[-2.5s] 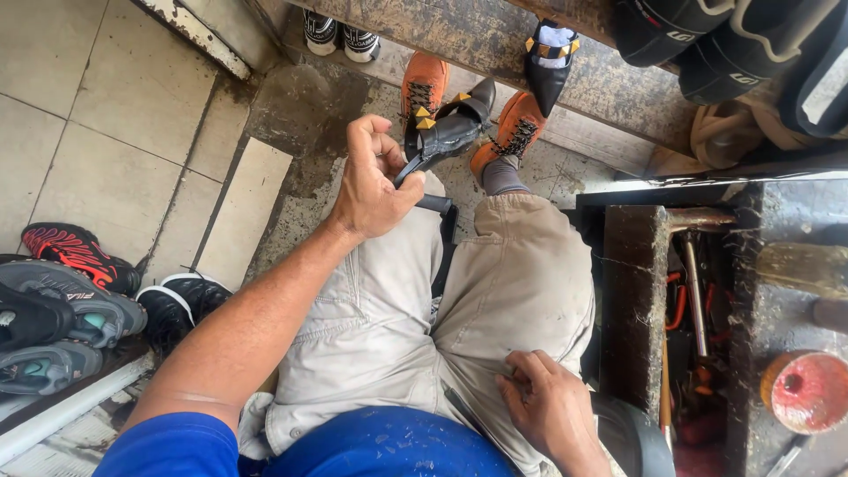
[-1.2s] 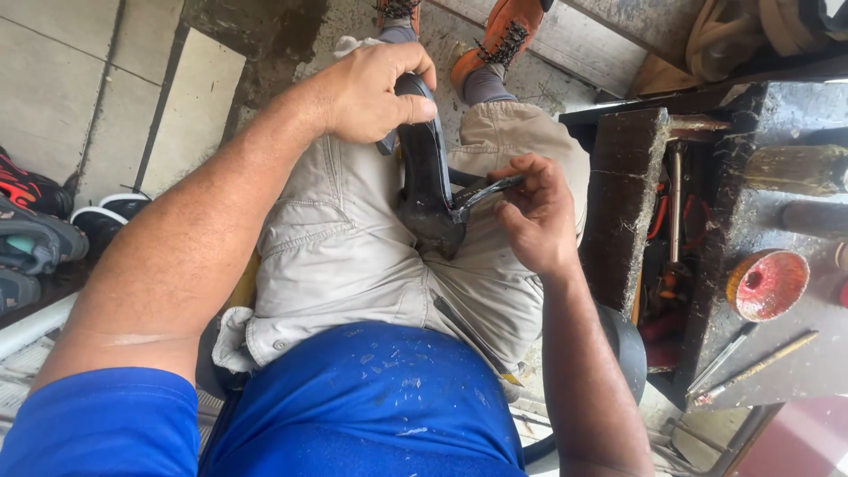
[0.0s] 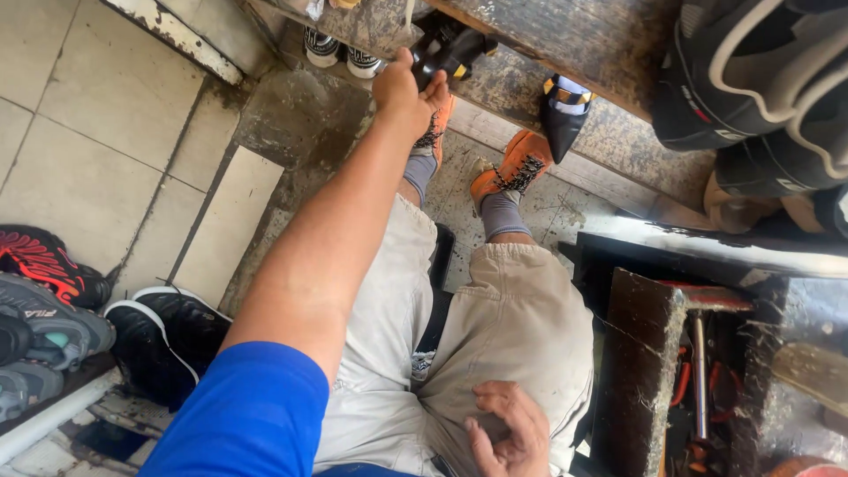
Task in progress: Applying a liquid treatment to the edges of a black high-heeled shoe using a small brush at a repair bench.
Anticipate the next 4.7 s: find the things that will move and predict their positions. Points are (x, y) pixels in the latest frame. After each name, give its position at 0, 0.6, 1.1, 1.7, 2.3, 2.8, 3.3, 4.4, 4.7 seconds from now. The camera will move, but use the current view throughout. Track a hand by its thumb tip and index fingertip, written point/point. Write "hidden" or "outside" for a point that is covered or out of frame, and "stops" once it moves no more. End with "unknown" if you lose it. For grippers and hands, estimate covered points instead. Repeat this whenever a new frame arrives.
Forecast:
black high-heeled shoe with gold studs: (564, 115) (564, 115) (564, 115) (564, 115) (564, 115) (551, 102) (518, 325) outside outside
left hand: (403, 52)/(418, 65) (415, 74)/(458, 101) (402, 94)/(404, 124) (484, 276)/(469, 246) (488, 313)/(500, 285) (488, 296)/(494, 275) (473, 281)/(469, 259) (507, 472)/(506, 422) (509, 476)/(504, 427)
right hand: (469, 416)/(477, 408) (457, 411)/(468, 401) (458, 426)/(467, 416) (489, 289)/(500, 276) (562, 165)/(589, 135) (525, 128)/(569, 93) (498, 444)/(531, 364) outside outside

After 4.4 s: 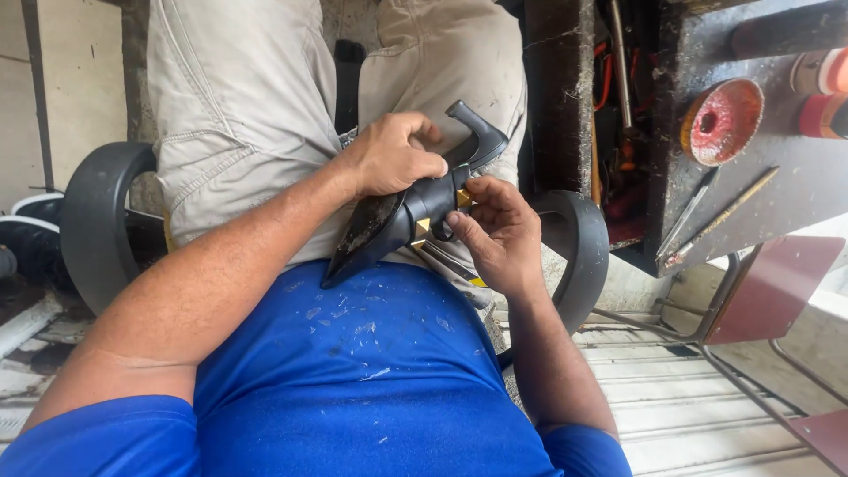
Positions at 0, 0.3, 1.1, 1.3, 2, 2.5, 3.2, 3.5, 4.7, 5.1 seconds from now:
black high-heeled shoe with gold studs: (421, 205) (419, 203) (438, 195) (448, 191) (432, 191) (431, 118) (445, 103) (447, 102) (406, 120) (399, 125)
small wooden-handled brush: (725, 215) (725, 215) (725, 215) (725, 215) (723, 211) (847, 248) (826, 130) (829, 157) (606, 160) (591, 161)
left hand: (448, 173)/(440, 142) (450, 174)/(438, 142) (452, 208)/(441, 156) (457, 224)/(441, 151) (433, 221)/(415, 153) (438, 146)/(433, 81) (456, 137)/(428, 66) (458, 136)/(420, 76) (450, 126)/(419, 100) (446, 128)/(423, 98)
right hand: (450, 215)/(468, 183) (444, 216)/(467, 176) (661, 220)/(664, 210) (707, 218)/(716, 214) (737, 211)/(746, 212) (815, 219)/(837, 220) (779, 117)/(793, 120) (802, 133)/(813, 142) (516, 118)/(529, 117) (497, 116)/(511, 116)

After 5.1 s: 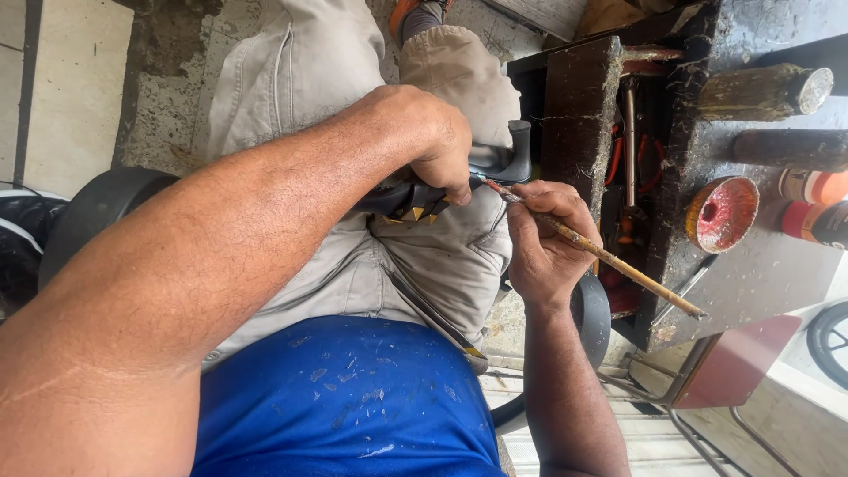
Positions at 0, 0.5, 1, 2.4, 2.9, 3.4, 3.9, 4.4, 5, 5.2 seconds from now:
small wooden-handled brush: (596, 249) (572, 255) (516, 282) (518, 279) (530, 278) (542, 279) (530, 279) (516, 278) (499, 279) (489, 276)
right hand: (516, 201)/(532, 207) (504, 201)/(511, 209) (489, 208)/(490, 221) (490, 207)/(485, 216) (494, 205)/(489, 212) (497, 203)/(495, 215) (494, 205)/(491, 218) (481, 203)/(480, 214) stops

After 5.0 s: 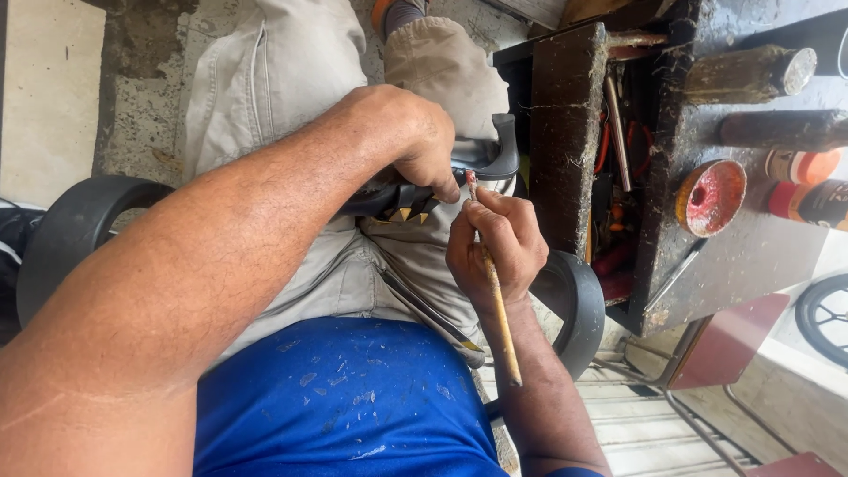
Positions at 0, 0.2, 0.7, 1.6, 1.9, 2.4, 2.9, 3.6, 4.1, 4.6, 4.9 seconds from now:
black high-heeled shoe with gold studs: (405, 197) (405, 198) (440, 206) (438, 225) (432, 224) (409, 243) (403, 243) (395, 236) (403, 236) (413, 220) (416, 230)
small wooden-handled brush: (494, 278) (484, 274) (557, 225) (516, 218) (511, 220) (499, 238) (487, 242) (457, 230) (522, 236) (522, 249) (534, 177)
left hand: (460, 204)/(420, 171) (464, 201)/(422, 171) (469, 247)/(450, 155) (441, 269)/(425, 169) (437, 271)/(417, 167) (428, 233)/(417, 184) (431, 229)/(419, 210) (414, 211)/(412, 200) (422, 198)/(403, 143) (441, 246)/(416, 195) (431, 215)/(424, 200)
right hand: (475, 204)/(469, 213) (476, 201)/(468, 210) (487, 228)/(490, 209) (465, 214)/(461, 224) (460, 214)/(456, 225) (445, 234)/(442, 245) (437, 236)/(439, 251) (423, 227)/(436, 235) (466, 241)/(441, 229) (460, 262)/(473, 210) (485, 179)/(508, 163)

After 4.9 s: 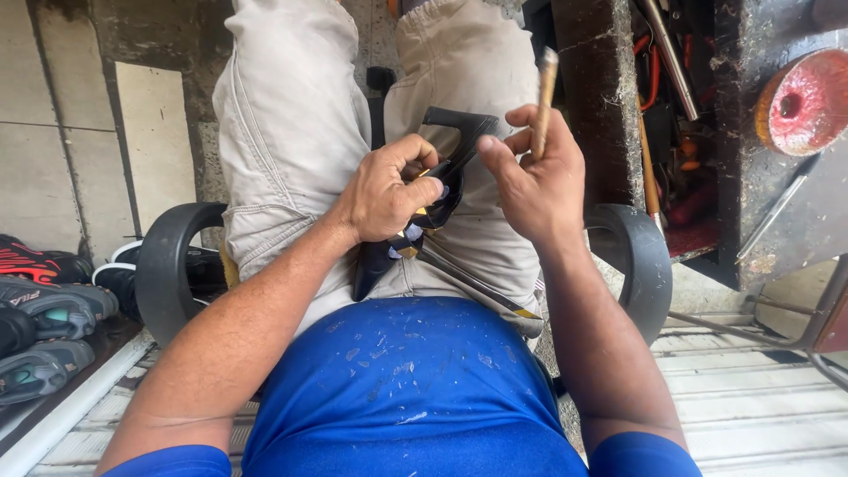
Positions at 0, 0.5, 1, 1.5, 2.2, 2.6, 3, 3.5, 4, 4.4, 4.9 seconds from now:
black high-heeled shoe with gold studs: (427, 205) (419, 213) (427, 221) (452, 213) (466, 225) (467, 224) (465, 228) (460, 227) (466, 223) (465, 222) (469, 212)
small wooden-handled brush: (542, 126) (530, 102) (630, 112) outside outside outside outside outside (645, 238) (626, 236) (591, 251)
left hand: (438, 187)/(431, 174) (441, 193)/(437, 176) (445, 198)/(441, 181) (472, 189)/(472, 175) (481, 197)/(481, 184) (482, 197)/(479, 183) (485, 199)/(483, 185) (490, 194)/(483, 173) (487, 191)/(485, 180) (489, 192)/(487, 183) (500, 230)/(483, 184)
right hand: (488, 140)/(511, 118) (481, 144)/(505, 123) (533, 150)/(548, 140) outside outside outside outside outside (546, 209)/(571, 207) (536, 197)/(556, 197) (511, 195)/(523, 202)

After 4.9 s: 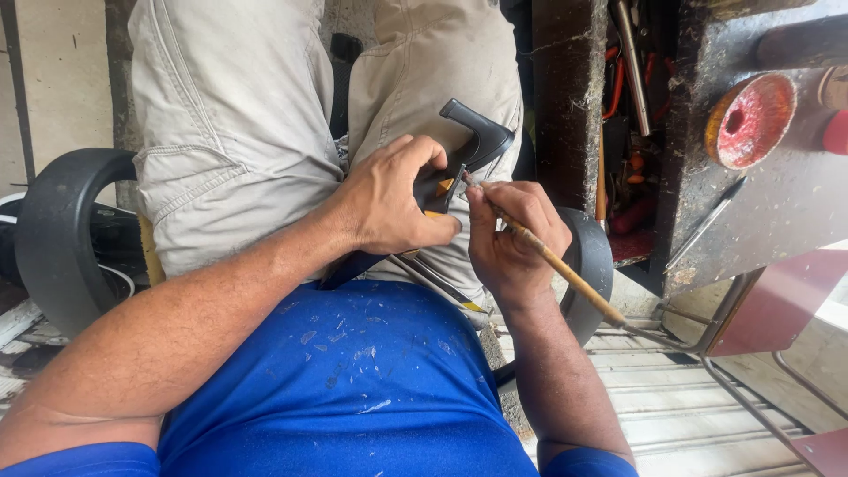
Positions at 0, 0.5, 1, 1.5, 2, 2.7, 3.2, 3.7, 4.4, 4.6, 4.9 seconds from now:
small wooden-handled brush: (545, 250) (520, 267) (625, 261) (580, 234) (561, 239) (541, 251) (571, 201) (571, 261) (568, 207) (577, 183) (557, 209)
left hand: (457, 221)/(444, 171) (450, 202)/(446, 169) (444, 196)/(441, 170) (447, 194)/(445, 172) (447, 198)/(444, 174) (446, 199)/(443, 173) (446, 198)/(443, 174) (446, 196)/(442, 171) (446, 200)/(444, 172) (443, 199)/(441, 170) (439, 195)/(440, 174)
right hand: (473, 184)/(484, 194) (472, 196)/(482, 205) (542, 196)/(562, 200) (501, 188)/(519, 195) (485, 180)/(499, 191) (477, 180)/(486, 194) (477, 170)/(488, 179) (500, 193)/(511, 204) (476, 171)/(487, 179) (483, 164)/(496, 172) (467, 168)/(478, 180)

